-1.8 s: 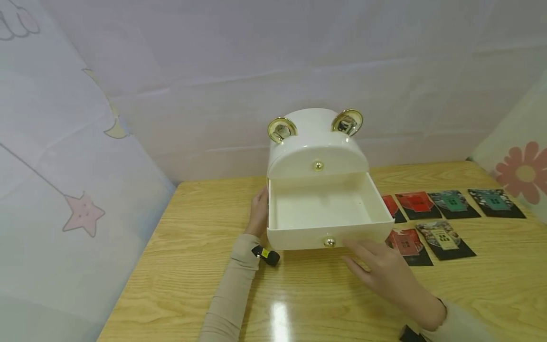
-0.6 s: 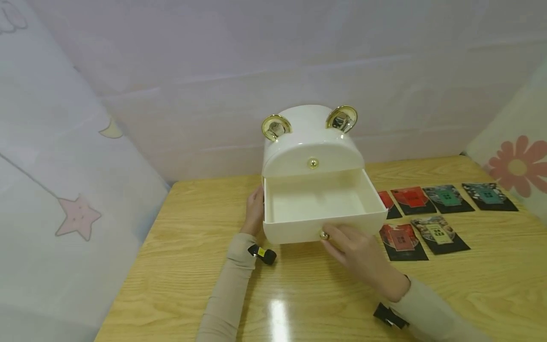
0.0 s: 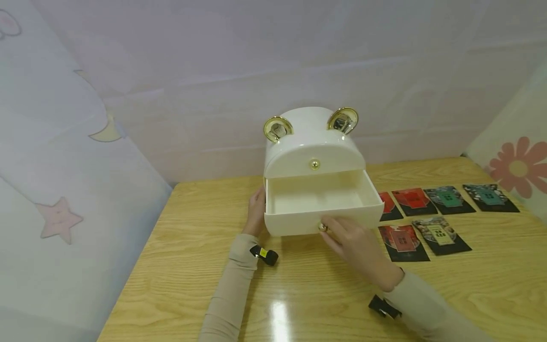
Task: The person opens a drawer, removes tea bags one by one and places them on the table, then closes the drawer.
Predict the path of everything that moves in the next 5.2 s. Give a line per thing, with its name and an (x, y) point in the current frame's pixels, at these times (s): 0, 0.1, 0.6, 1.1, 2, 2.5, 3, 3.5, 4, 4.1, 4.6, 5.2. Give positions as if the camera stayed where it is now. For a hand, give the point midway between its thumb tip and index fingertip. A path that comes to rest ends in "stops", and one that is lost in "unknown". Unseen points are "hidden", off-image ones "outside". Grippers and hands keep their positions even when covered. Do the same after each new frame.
wide white drawer with gold knob: (322, 213) (321, 211) (319, 205) (318, 199) (315, 189) stops
right hand: (327, 227) (327, 225) (324, 217) (323, 211) (319, 197) (318, 193) (317, 191) (317, 191) (317, 208) (316, 210) stops

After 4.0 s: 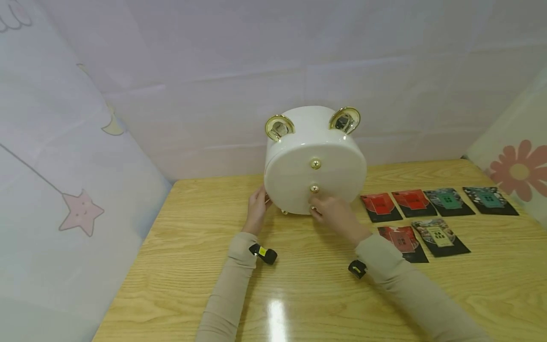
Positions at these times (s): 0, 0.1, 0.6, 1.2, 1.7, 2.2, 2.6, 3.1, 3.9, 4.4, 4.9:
curved white drawer with gold knob: (311, 206) (311, 206) (312, 205) (313, 206) (315, 207) (316, 210) (317, 212) (318, 217) (321, 221) stops
right hand: (317, 208) (316, 209) (316, 213) (318, 212) (320, 217) (321, 222) (321, 227) (323, 236) (325, 243) (326, 247) (328, 250)

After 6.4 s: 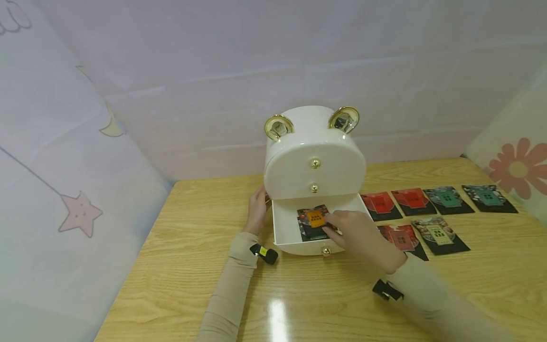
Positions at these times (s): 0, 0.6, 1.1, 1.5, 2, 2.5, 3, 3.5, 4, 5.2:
orange and black tea bag: (316, 219) (316, 219) (314, 218) (310, 215) (311, 213) (318, 215) (330, 216) (348, 213) (381, 211) (476, 212)
right hand: (329, 229) (319, 226) (316, 223) (315, 217) (315, 217) (321, 219) (331, 219) (349, 217) (382, 214) (484, 216)

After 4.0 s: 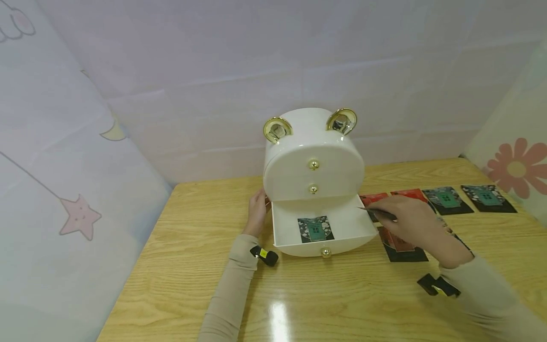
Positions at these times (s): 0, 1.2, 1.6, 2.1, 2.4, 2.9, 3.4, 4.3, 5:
orange and black tea bag: (377, 212) (473, 212) (477, 223) (477, 231) stops
right hand: (380, 215) (483, 216) (485, 224) (489, 234) unknown

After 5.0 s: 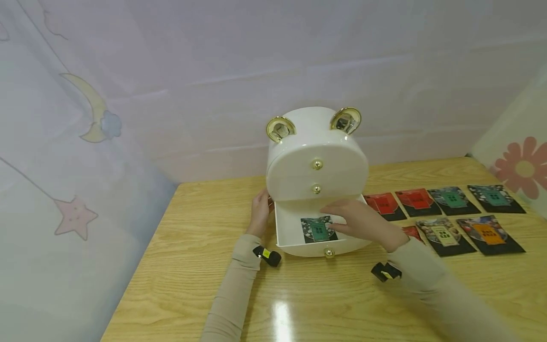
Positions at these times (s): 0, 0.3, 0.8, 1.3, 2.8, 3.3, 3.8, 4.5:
right hand: (332, 222) (326, 229) (323, 237) (322, 236) (322, 236) (321, 232) stops

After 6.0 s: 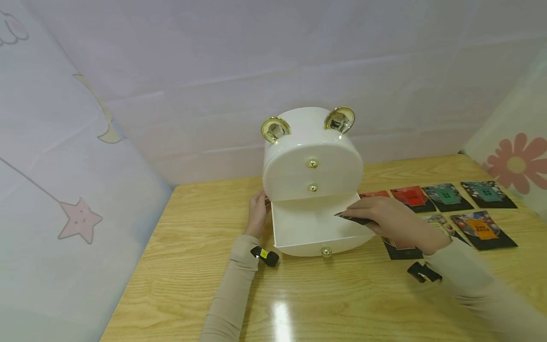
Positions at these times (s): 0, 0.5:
green and black tea bag: (355, 219) (396, 211)
right hand: (360, 218) (401, 215)

